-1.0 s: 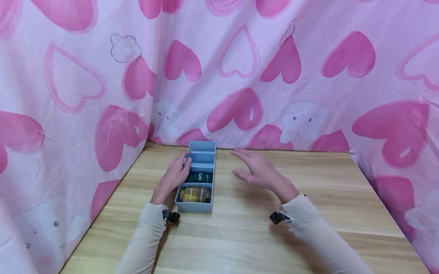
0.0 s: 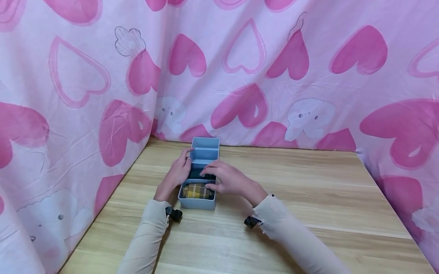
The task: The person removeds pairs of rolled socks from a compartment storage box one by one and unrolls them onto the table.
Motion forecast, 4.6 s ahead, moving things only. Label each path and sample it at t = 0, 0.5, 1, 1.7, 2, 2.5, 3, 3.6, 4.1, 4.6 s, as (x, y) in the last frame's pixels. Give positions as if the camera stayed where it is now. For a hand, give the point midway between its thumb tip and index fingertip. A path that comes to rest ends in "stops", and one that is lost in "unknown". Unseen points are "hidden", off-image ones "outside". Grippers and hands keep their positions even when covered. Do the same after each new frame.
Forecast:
yellow and brown plaid socks: (197, 191) (196, 191) (197, 191) (196, 191) (196, 190) (198, 182) (219, 174) (238, 187) stops
left hand: (192, 153) (192, 153) (192, 153) (192, 153) (192, 153) (192, 153) (192, 152) (192, 152) (192, 152) (204, 155)
right hand: (203, 183) (200, 193) (201, 194) (202, 196) (202, 196) (205, 186) (226, 177) (245, 186) (246, 185) (243, 188)

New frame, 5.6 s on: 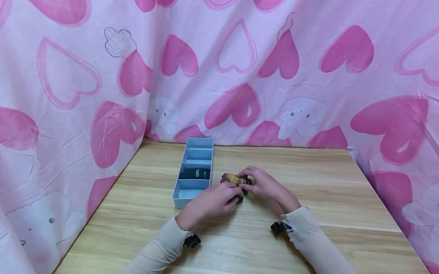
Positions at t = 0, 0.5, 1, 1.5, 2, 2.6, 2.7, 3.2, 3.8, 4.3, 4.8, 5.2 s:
left hand: (241, 199) (242, 206) (244, 206) (241, 200) (240, 201) (241, 204) (242, 205) (242, 205) (242, 205) stops
right hand: (239, 183) (240, 179) (240, 179) (240, 177) (240, 176) (238, 179) (239, 178) (238, 174) (239, 172) (238, 170) (238, 170) (238, 166)

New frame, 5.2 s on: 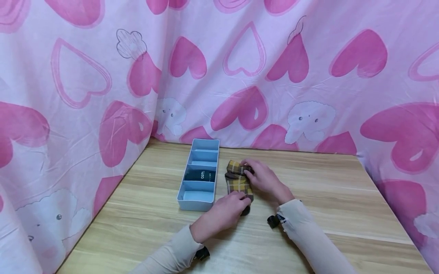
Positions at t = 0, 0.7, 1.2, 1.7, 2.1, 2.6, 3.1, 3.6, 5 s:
right hand: (244, 169) (244, 167) (245, 166) (246, 162) (246, 163) (248, 161) (250, 158) (249, 161) (246, 162)

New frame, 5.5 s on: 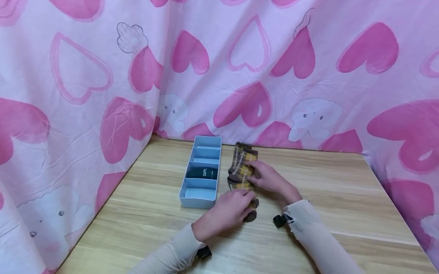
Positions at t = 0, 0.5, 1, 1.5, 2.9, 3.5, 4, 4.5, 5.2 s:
yellow and brown plaid socks: (242, 175) (244, 173) (243, 174) (244, 173) (251, 177) (250, 177) (249, 178) (239, 173) (239, 173)
left hand: (254, 207) (249, 186) (245, 179) (244, 180) (239, 184) (239, 185) (241, 189) (242, 169) (210, 152)
right hand: (247, 172) (249, 175) (249, 178) (252, 179) (269, 178) (268, 175) (265, 176) (261, 171) (233, 167)

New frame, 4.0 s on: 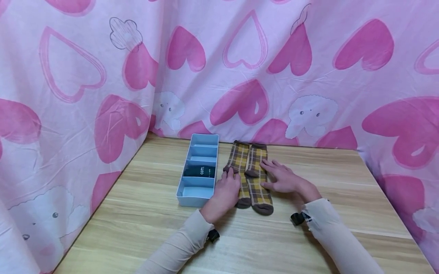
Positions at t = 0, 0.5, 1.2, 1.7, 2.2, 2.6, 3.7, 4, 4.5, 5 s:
yellow and brown plaid socks: (250, 177) (241, 172) stops
left hand: (239, 187) (240, 167) (207, 150) (195, 149) (193, 152) (192, 153) stops
right hand: (262, 173) (258, 169) (231, 166) (213, 171) (203, 175) stops

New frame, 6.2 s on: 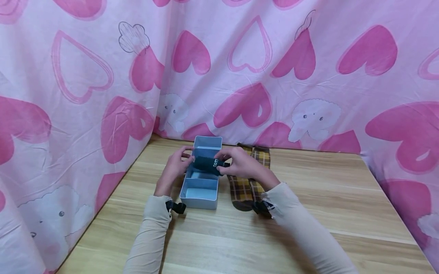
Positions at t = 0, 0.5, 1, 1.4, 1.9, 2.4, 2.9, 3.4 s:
dark green rolled socks: (209, 165) (219, 165) (231, 167) (244, 170) (262, 175) (277, 180) (283, 185) (282, 184)
right hand: (216, 165) (225, 164) (238, 167) (251, 170) (269, 175) (283, 179) (288, 183) (288, 181)

